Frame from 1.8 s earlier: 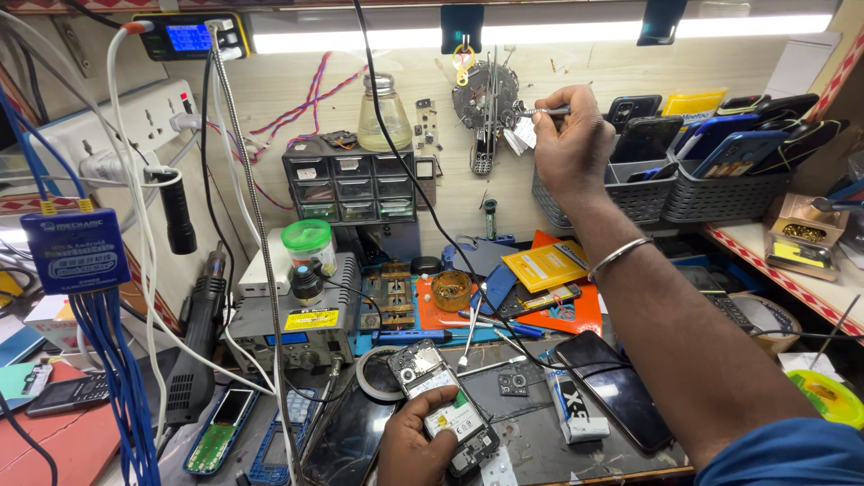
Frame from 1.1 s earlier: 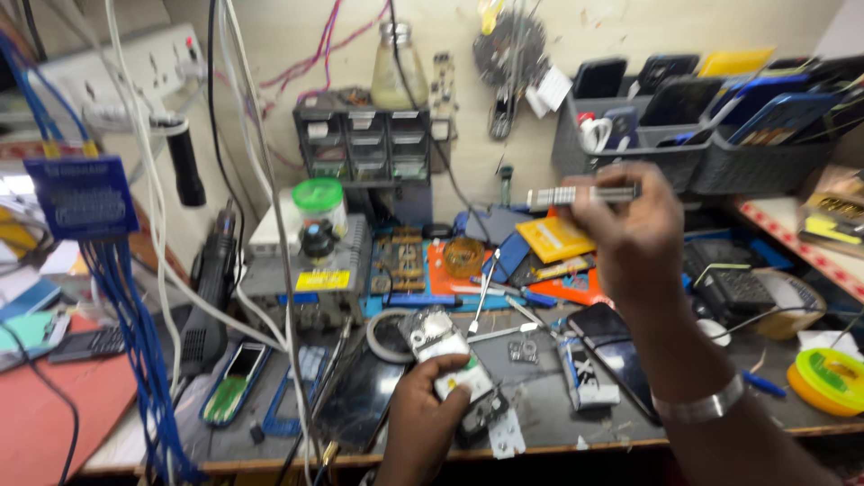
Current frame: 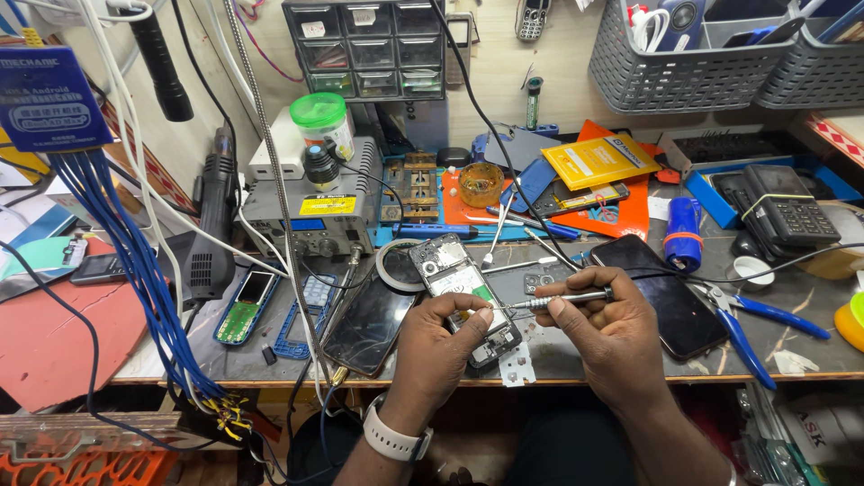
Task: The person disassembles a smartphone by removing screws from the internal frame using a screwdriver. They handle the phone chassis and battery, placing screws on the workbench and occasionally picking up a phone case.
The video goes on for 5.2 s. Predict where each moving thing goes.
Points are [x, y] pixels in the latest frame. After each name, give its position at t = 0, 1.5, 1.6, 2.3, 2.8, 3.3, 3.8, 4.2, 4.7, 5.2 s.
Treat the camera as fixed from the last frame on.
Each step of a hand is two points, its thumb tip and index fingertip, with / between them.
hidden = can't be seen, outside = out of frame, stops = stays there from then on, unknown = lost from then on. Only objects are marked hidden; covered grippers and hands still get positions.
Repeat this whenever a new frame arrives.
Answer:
silver precision screwdriver: [564, 300] [562, 301] [562, 301] [563, 284] [511, 243] [497, 247] [488, 251] [488, 251] [489, 236] [486, 237]
right hand: [559, 304]/[570, 284] [553, 311]/[566, 288] [552, 311]/[567, 288] [551, 294]/[567, 272] [504, 254]/[514, 233] [490, 261]/[500, 234] [482, 263]/[492, 237] [482, 264]/[492, 238] [481, 248]/[494, 223] [480, 250]/[492, 225]

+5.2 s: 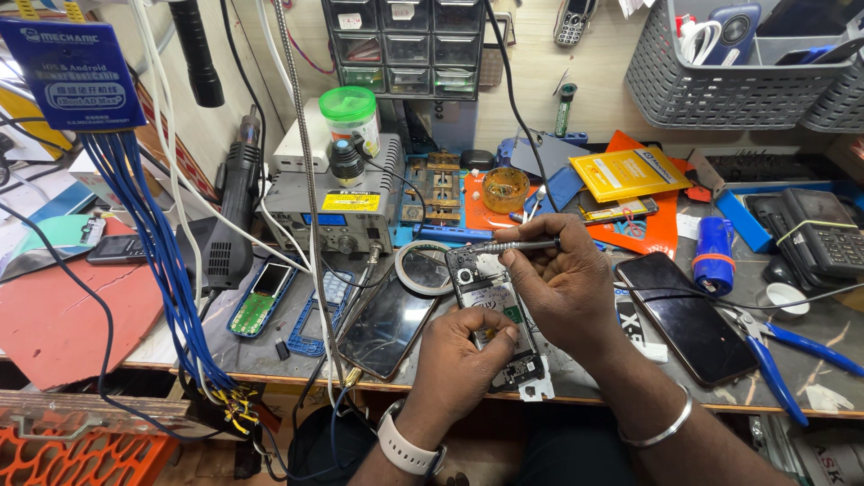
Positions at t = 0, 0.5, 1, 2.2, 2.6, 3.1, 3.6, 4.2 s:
opened smartphone with exposed battery: [494, 317] [497, 318] [497, 320] [494, 318] [472, 285] [496, 297] [487, 313] [490, 315]
silver precision screwdriver: [514, 246] [509, 245] hidden [529, 210] [550, 245] [573, 281] stops
blue cylindrical tool with metal shaft and orange band: [714, 255] [714, 255] [714, 255] [714, 255] [714, 255] [721, 229] [755, 258] outside
left hand: [514, 335]/[513, 332] [514, 335]/[513, 333] [514, 335]/[513, 334] [510, 327]/[508, 326] [501, 289]/[478, 303] [497, 316]/[469, 235] [489, 317]/[481, 274] [494, 309]/[488, 268]
right hand: [507, 258]/[522, 233] [503, 254]/[515, 231] [475, 237]/[491, 214] [525, 225]/[531, 211] [548, 296]/[535, 269] [701, 229]/[750, 222] [740, 239]/[726, 236] [606, 453]/[549, 466]

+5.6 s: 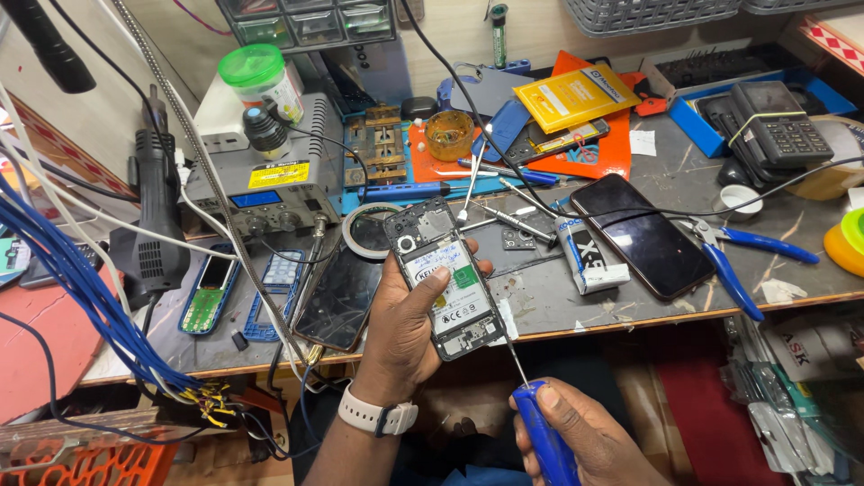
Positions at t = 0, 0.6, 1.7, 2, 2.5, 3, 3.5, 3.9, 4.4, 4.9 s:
opened smartphone with exposed battery: [445, 279] [447, 282] [448, 282] [451, 284] [457, 290] [459, 298] [462, 299] [463, 303] stops
blue cylindrical tool with metal shaft and orange band: [549, 440] [554, 433] [553, 411] [575, 385] [552, 367] [557, 352] [559, 352] [569, 352] [574, 349] [585, 359]
left hand: [448, 272]/[436, 232] [449, 273]/[439, 233] [449, 276]/[440, 234] [453, 278]/[445, 235] [462, 283]/[453, 237] [462, 289]/[456, 243] [466, 290]/[461, 247] [464, 294]/[466, 248] stops
right hand: [546, 383]/[515, 406] [555, 376]/[517, 394] [549, 360]/[519, 379] [574, 326]/[538, 347] [531, 305]/[517, 343] [527, 298]/[515, 329] [537, 293]/[507, 305] [547, 294]/[518, 310] [557, 295]/[520, 311] [562, 297]/[543, 319]

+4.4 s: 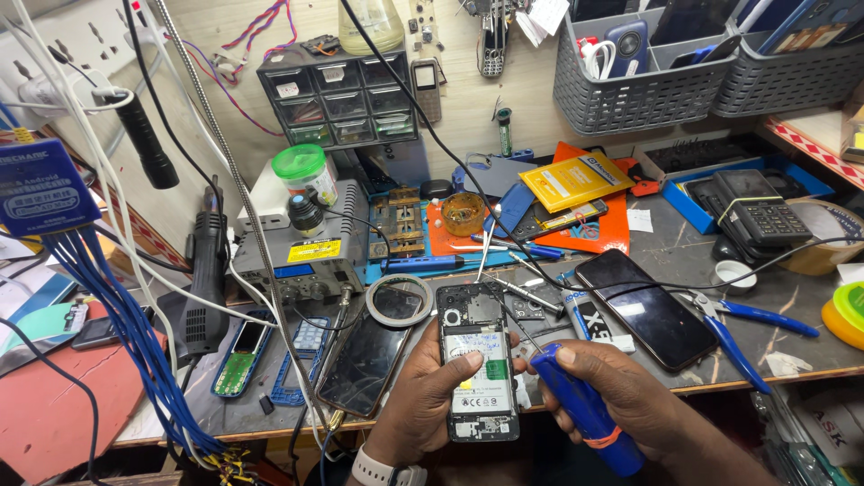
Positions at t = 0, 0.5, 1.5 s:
right hand: [565, 355]/[531, 370] [569, 357]/[553, 378] [549, 352]/[541, 370]

